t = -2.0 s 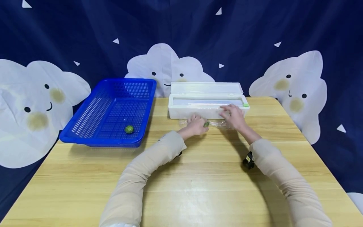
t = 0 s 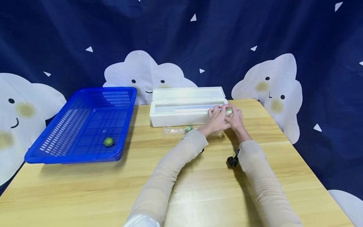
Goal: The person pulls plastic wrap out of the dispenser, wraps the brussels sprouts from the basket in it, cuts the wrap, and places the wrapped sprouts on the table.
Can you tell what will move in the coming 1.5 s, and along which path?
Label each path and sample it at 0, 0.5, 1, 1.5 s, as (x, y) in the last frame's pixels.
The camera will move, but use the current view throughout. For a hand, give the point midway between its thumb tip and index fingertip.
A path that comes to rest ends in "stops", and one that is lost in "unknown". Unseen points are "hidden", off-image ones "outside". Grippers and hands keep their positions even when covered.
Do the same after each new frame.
left hand: (229, 115) (228, 114) (227, 114) (221, 117)

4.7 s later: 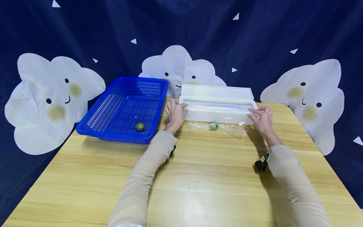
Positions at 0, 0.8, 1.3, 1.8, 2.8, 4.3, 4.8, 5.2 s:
plastic-wrapped brussels sprout: (213, 126) (213, 126) (213, 126) (213, 126) (215, 125) (217, 137) (218, 146) (217, 147)
left hand: (187, 107) (188, 115) (184, 123) (191, 124) (199, 123) (217, 140) (215, 151) (214, 153)
right hand: (250, 112) (251, 120) (250, 129) (245, 131) (242, 133) (221, 159) (216, 171) (221, 151)

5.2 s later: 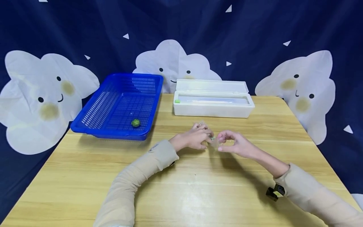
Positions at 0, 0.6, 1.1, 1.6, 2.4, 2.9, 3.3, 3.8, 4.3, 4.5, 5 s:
left hand: (210, 147) (211, 145) (209, 142) (210, 138) (211, 148) (211, 147) (212, 147) (211, 147) (206, 144) (203, 141) (213, 144)
right hand: (217, 144) (216, 126) (214, 124) (214, 125) (216, 126) (220, 124) (214, 130) (214, 135) (211, 147) (210, 147) (213, 149)

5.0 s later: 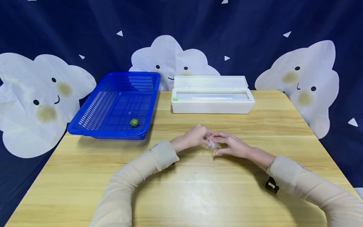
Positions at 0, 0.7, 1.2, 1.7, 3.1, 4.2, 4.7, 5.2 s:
plastic-wrapped brussels sprout: (212, 144) (213, 141) (212, 136) (212, 142) (214, 140) (214, 143) stops
right hand: (213, 147) (210, 142) (211, 137) (211, 145) (212, 141) (212, 141) (212, 145) (212, 145)

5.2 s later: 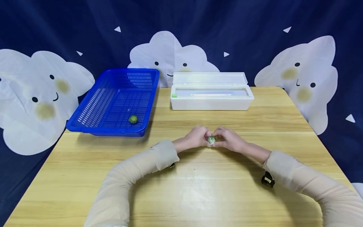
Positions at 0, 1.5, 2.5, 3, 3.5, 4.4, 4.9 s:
plastic-wrapped brussels sprout: (211, 140) (238, 134) (277, 125) (278, 125) hidden hidden hidden
left hand: (209, 143) (197, 119) (186, 114) (185, 98) (184, 92) stops
right hand: (211, 142) (237, 135) (276, 124) (264, 103) (252, 94) (243, 93) (244, 92)

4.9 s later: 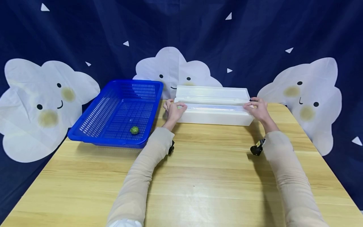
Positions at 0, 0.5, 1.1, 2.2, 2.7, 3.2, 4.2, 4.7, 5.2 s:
clear plastic wrap sheet: (215, 107) (216, 105) (216, 103) (214, 103) (215, 101) (217, 100) (219, 96) (219, 94) (220, 90)
left hand: (185, 106) (185, 104) (187, 99) (182, 99) (182, 96) (182, 92) (182, 86) (182, 82) (182, 77)
right hand: (246, 106) (246, 102) (245, 101) (246, 101) (249, 97) (252, 94) (257, 88) (259, 83) (261, 78)

